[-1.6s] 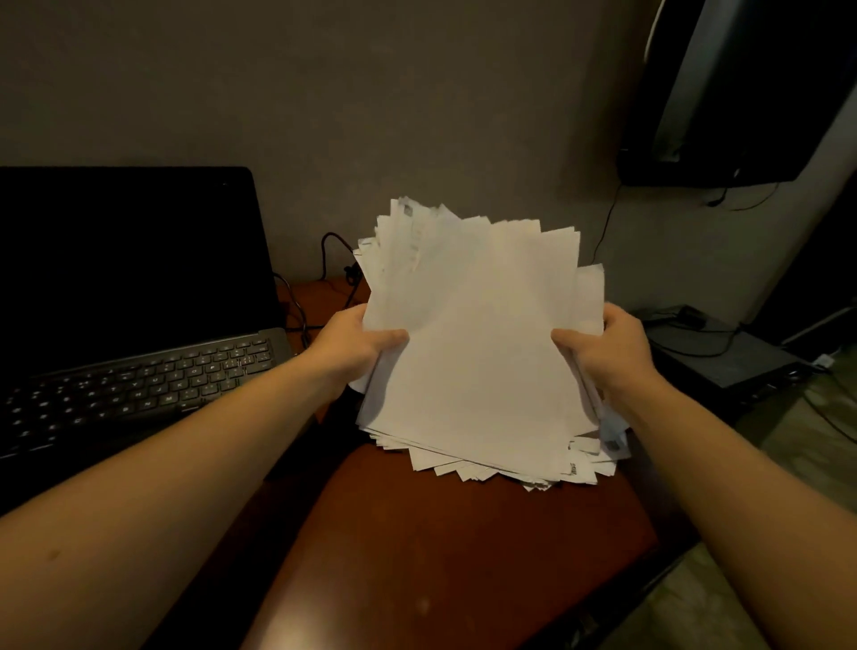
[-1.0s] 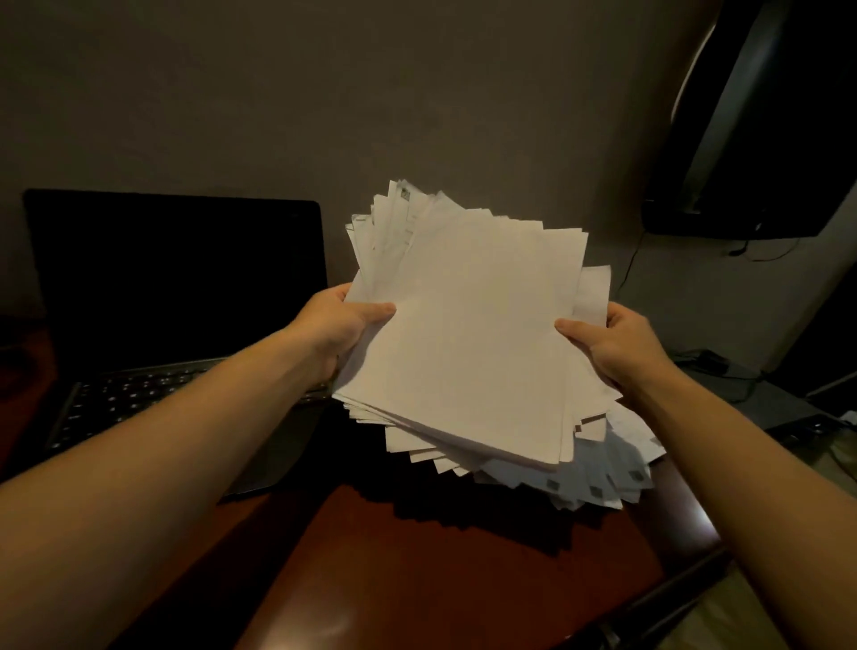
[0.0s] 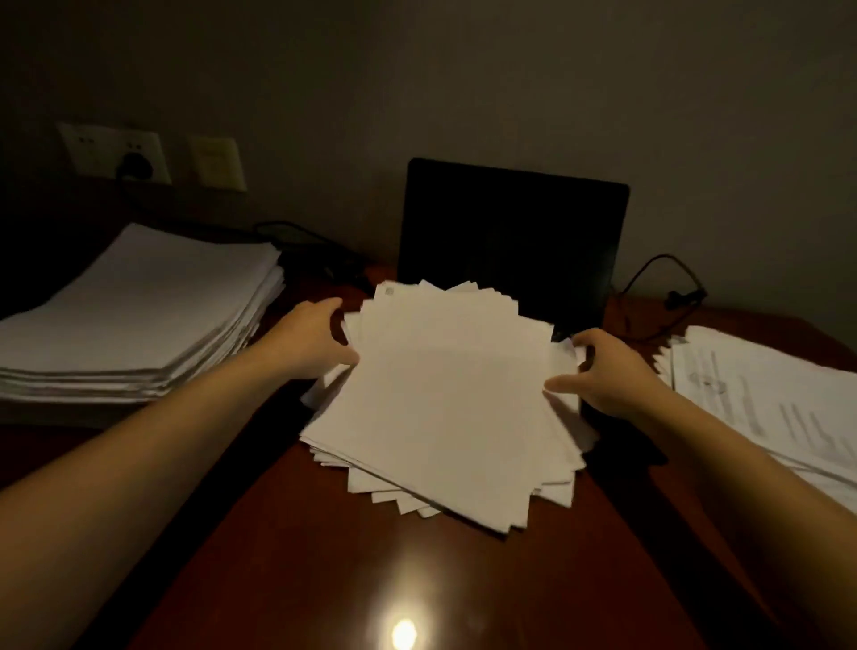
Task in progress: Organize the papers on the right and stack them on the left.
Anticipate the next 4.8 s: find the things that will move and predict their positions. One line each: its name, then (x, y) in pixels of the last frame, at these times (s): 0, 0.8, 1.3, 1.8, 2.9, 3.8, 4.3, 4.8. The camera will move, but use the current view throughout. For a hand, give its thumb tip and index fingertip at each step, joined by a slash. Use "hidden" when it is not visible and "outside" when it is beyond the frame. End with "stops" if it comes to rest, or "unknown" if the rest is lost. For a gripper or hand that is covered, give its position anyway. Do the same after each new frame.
blank white paper bundle: (449, 395) (470, 433) (475, 440) (485, 318) (498, 266) (430, 250) (268, 291) (185, 311)
left hand: (361, 358)/(343, 307) (439, 363)/(419, 317) (429, 352)/(435, 350) (398, 300)/(407, 296) (412, 294)/(394, 251) (325, 258)/(333, 251) (134, 288)/(133, 252) (25, 293)/(49, 272)
right hand: (543, 384)/(568, 350) (516, 388)/(560, 340) (513, 384)/(555, 337) (555, 321)/(549, 329) (537, 316)/(580, 267) (480, 272)/(480, 254) (301, 299)/(297, 266) (210, 317)/(220, 280)

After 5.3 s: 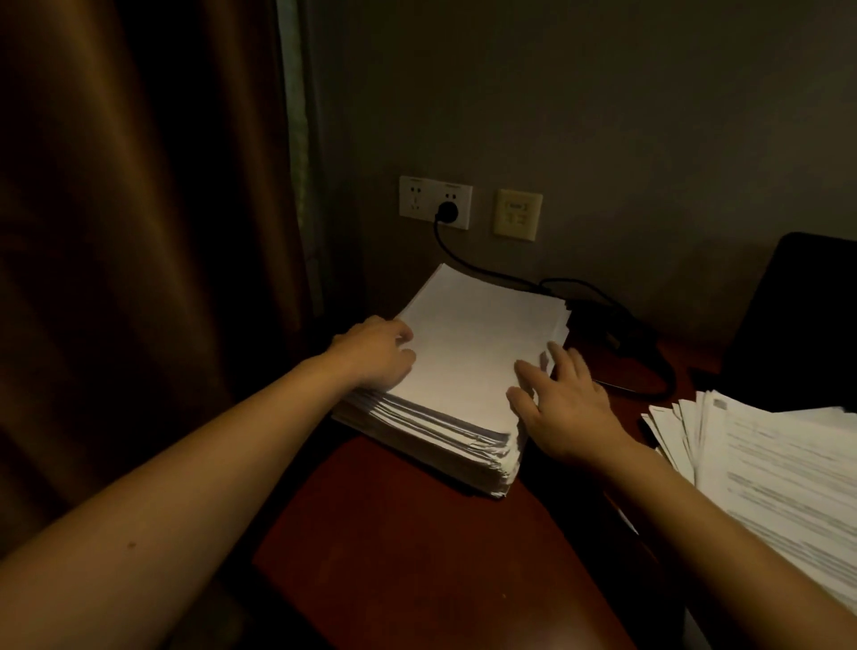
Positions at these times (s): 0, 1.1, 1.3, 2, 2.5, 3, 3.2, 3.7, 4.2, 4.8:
blank white paper bundle: (471, 342) (414, 332) (414, 332) (414, 332) (414, 332) (414, 332) (414, 332) (414, 332) hidden hidden
paper bundle with dense printed contract page: (790, 496) (790, 496) outside outside outside outside outside (700, 321) (495, 329) (466, 342)
left hand: (411, 354)/(409, 332) (850, 558)/(788, 476) (786, 526)/(769, 446) (786, 431)/(784, 447) (843, 362)/outside (844, 384)/outside (756, 437)/(767, 434) (590, 343)/(594, 304) (407, 330)/(419, 295) (392, 337)/(394, 314)
right hand: (509, 385)/(514, 362) outside outside outside outside outside outside (808, 381)/(799, 366) (570, 381)/(584, 329) (509, 386)/(518, 364)

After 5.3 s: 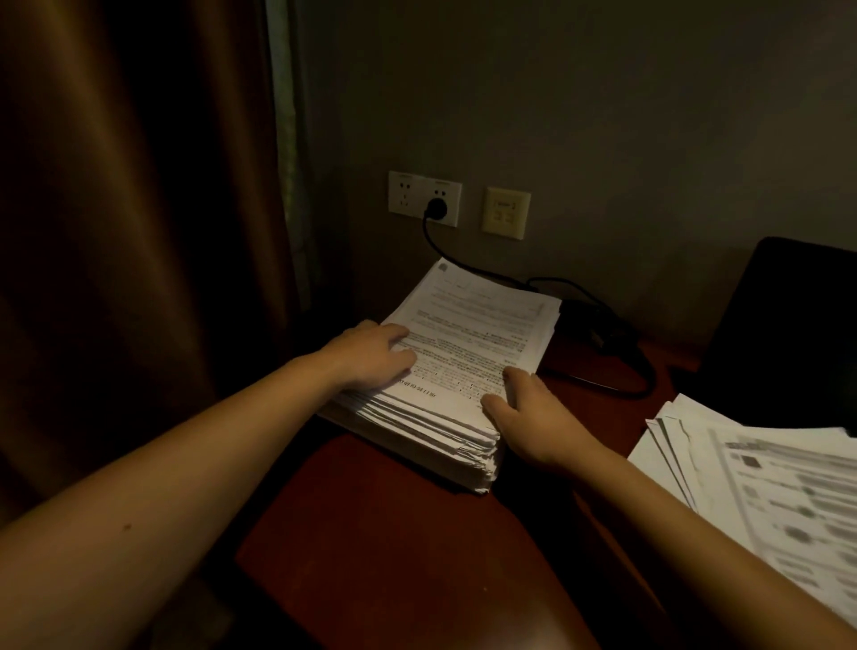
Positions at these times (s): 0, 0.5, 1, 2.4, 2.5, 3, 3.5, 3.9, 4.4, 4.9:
paper bundle with dense printed contract page: (458, 342) (429, 332) stops
paper bundle with bold 双11 flyer: (790, 509) (790, 509) (828, 595) (827, 509) (842, 517) (841, 573) (814, 426) outside outside outside
left hand: (416, 359)/(407, 326) (555, 376)/(540, 336) (693, 467)/(649, 410) (702, 420)/(685, 394) (683, 395)/(628, 346) (830, 462)/(799, 444) (758, 362)/(723, 354) (767, 378)/(745, 360) (852, 375)/(834, 342) (788, 437)/(770, 420)
right hand: (477, 395)/(491, 379) (611, 412)/(621, 389) outside outside outside outside outside outside outside outside

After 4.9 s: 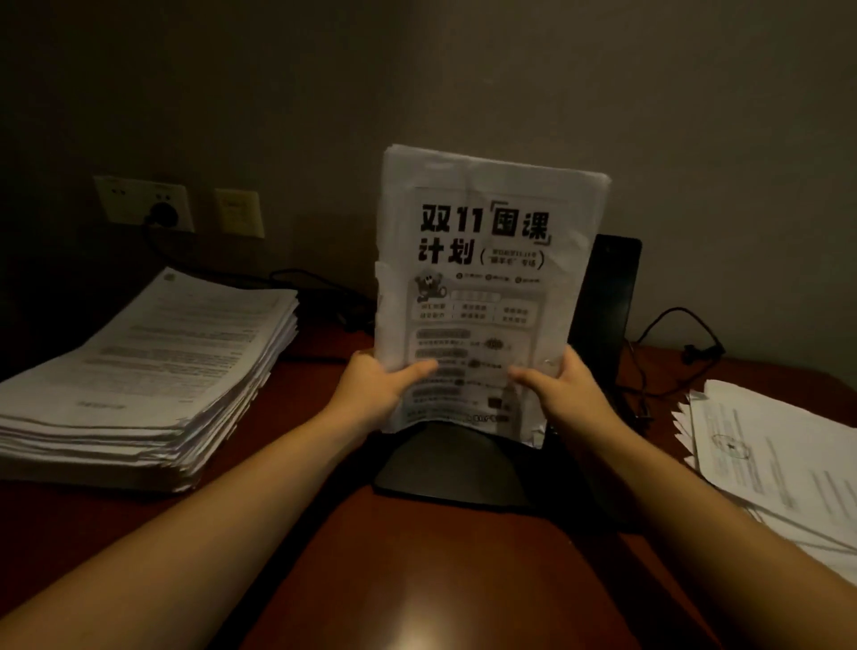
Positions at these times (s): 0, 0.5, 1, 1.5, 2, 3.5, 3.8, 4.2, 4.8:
paper bundle with bold 双11 flyer: (482, 298) (397, 296) (194, 315) (63, 344) (61, 345) hidden hidden hidden hidden
paper bundle with round-stamped page: (783, 449) (783, 449) (783, 449) (783, 449) (783, 449) (783, 449) outside outside outside
left hand: (434, 361)/(425, 351) (366, 341)/(366, 325) (183, 326)/(198, 322) (79, 346)/(88, 320) (95, 372)/(123, 355) (802, 499)/(761, 456) (770, 440)/(732, 432) (769, 458)/(756, 452) (772, 467)/(721, 449)
right hand: (510, 363)/(529, 333) (466, 333)/(467, 313) (303, 332)/(310, 310) (211, 363)/(217, 333) (182, 385)/(218, 355) outside outside outside outside

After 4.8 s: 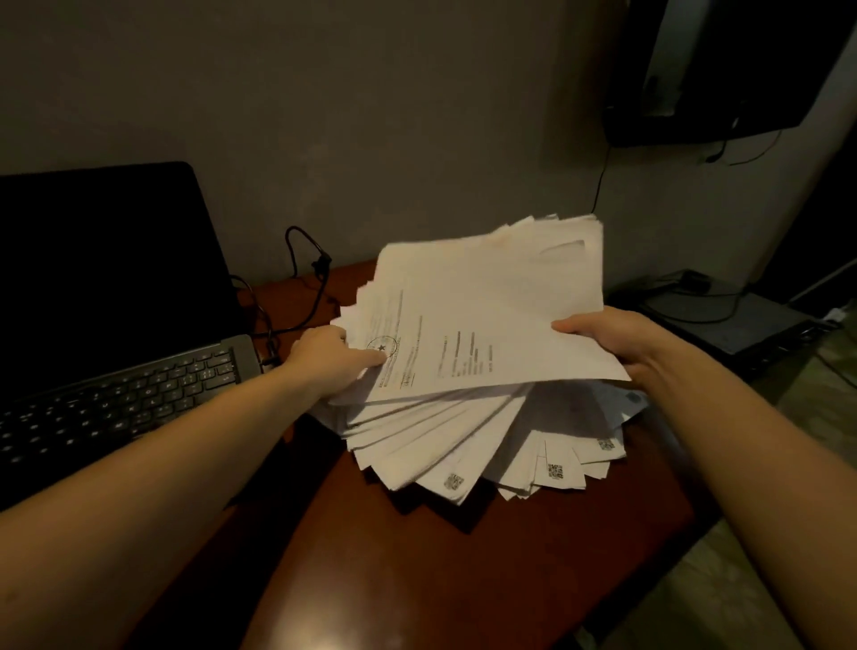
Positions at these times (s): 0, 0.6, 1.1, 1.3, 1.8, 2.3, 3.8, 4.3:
paper bundle with round-stamped page: (482, 315) (419, 310) (38, 426) outside (26, 536) (28, 535) outside outside
fanned printed papers with QR codes: (435, 429) (329, 437) outside outside outside stops
left hand: (384, 352)/(355, 352) (289, 322)/(283, 312) outside outside outside outside outside outside
right hand: (554, 332)/(548, 328) (523, 310)/(516, 311) (173, 438)/(185, 444) (97, 502)/(178, 496) (27, 507)/(111, 409) (82, 448)/(147, 395) outside/(37, 383) outside

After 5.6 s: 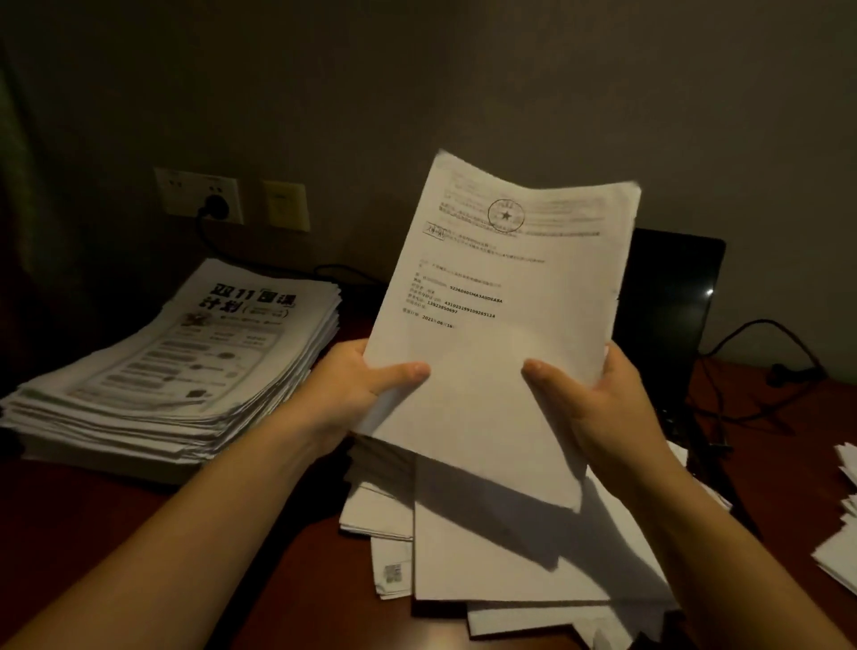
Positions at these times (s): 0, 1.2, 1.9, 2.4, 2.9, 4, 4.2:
paper bundle with round-stamped page: (495, 322) (215, 338) stops
blank white paper bundle: (529, 536) (529, 536) (529, 536) (564, 473) (578, 487) (628, 374) (657, 270)
left hand: (426, 368)/(420, 351) (127, 352)/(151, 339) (406, 414)/(401, 395) (518, 437)/(512, 411) (498, 413)/(474, 391) (502, 309)/(511, 290) (516, 233)/(486, 178)
right hand: (527, 362)/(552, 329) (246, 371)/(271, 345) (410, 394)/(415, 372) (582, 470)/(617, 422) (612, 464)/(647, 436) (647, 384)/(665, 359) (643, 319)/(687, 269)

